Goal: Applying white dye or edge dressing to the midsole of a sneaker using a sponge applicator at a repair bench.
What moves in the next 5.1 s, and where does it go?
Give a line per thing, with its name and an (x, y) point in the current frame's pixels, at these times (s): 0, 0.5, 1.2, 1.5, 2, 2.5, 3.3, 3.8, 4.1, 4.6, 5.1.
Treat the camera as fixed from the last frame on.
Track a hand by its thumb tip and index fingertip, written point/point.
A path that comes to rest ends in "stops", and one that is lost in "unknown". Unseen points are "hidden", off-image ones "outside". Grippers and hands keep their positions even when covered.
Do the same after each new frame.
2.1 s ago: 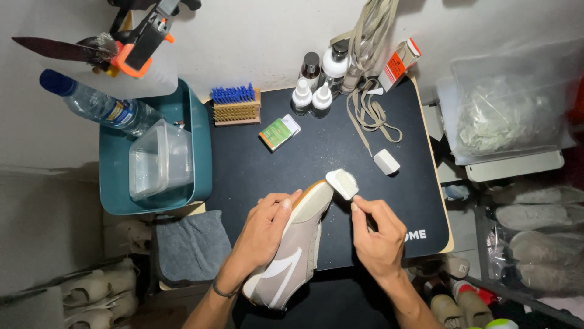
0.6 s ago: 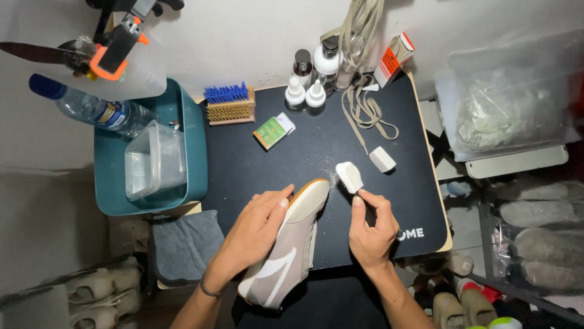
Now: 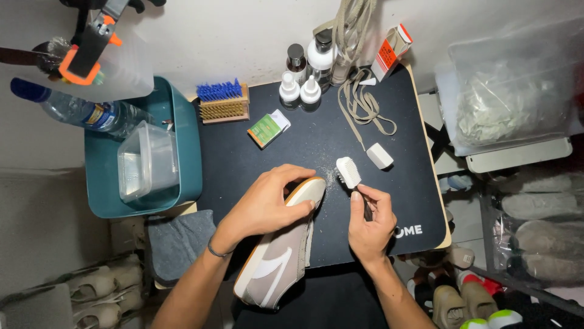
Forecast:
grey and white sneaker: (280, 242) (279, 241) (261, 234) (261, 235) (275, 242) (282, 243) (281, 243) (280, 242) (282, 243) stops
white-headed brush with black handle: (351, 179) (352, 179) (356, 177) (336, 181) (304, 192) (322, 189) (322, 189) (327, 191) (308, 201) (334, 183) (336, 184)
left hand: (311, 205)/(314, 174) (327, 194)/(321, 179) (277, 191)/(269, 172) (280, 222)/(261, 166) (294, 221)/(275, 194) (297, 225)/(276, 202) (297, 223)/(275, 206) (295, 223)/(273, 204) (297, 223)/(274, 204) (299, 226)/(277, 206) (299, 228)/(281, 204)
right hand: (359, 192)/(362, 188) (359, 191)/(361, 186) (361, 192)/(361, 185) (339, 193)/(345, 186) (316, 190)/(319, 192) (335, 185)/(337, 189) (334, 186)/(337, 191) (339, 189)/(341, 194) (323, 198)/(325, 203) (345, 190)/(346, 192) (349, 189)/(352, 197)

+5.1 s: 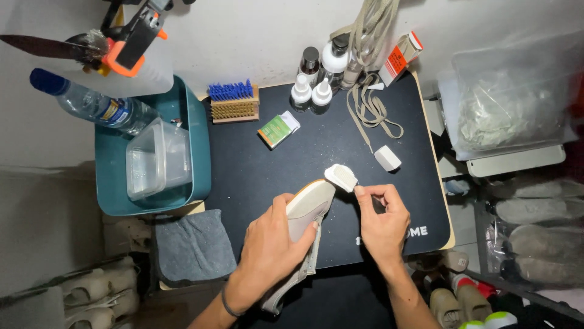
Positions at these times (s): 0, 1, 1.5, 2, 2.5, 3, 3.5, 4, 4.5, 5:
grey and white sneaker: (296, 243) (296, 247) (295, 248) (295, 247) (293, 247) (293, 247) (289, 247) (290, 248) (287, 246) (284, 243)
white-headed brush with black handle: (348, 183) (337, 208) (317, 223) (352, 187) (320, 217) (352, 186) (305, 223) (348, 188) (305, 224) (345, 182)
left hand: (312, 226)/(293, 202) (315, 237)/(304, 195) (315, 236)/(306, 196) (312, 236)/(305, 195) (310, 235)/(307, 196) (308, 234)/(313, 198) (304, 233)/(311, 201) (307, 235)/(310, 200) (302, 230)/(310, 198) (299, 226)/(296, 217)
right hand: (360, 188)/(363, 196) (352, 221)/(352, 213) (334, 235)/(334, 225) (364, 201)/(366, 196) (336, 231)/(336, 221) (363, 201)/(364, 196) (320, 235)/(321, 227) (358, 204)/(360, 201) (318, 235)/(321, 228) (356, 198)/(358, 193)

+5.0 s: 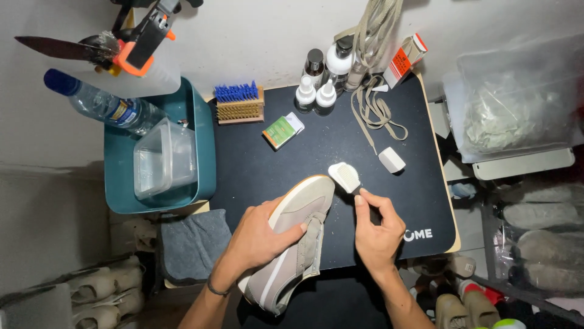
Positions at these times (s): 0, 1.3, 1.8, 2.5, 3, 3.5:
grey and white sneaker: (287, 243) (291, 245) (291, 246) (304, 247) stops
white-headed brush with black handle: (349, 183) (339, 183) (320, 194) (349, 185) (335, 200) (314, 224)
left hand: (303, 226)/(300, 217) (304, 223)/(304, 215) (304, 222)/(304, 213) (322, 232)/(312, 199) stops
right hand: (361, 199)/(362, 194) (350, 197)/(349, 190) (335, 207)/(333, 200) (363, 199)/(363, 193) (352, 212)/(349, 206) (331, 233)/(329, 223)

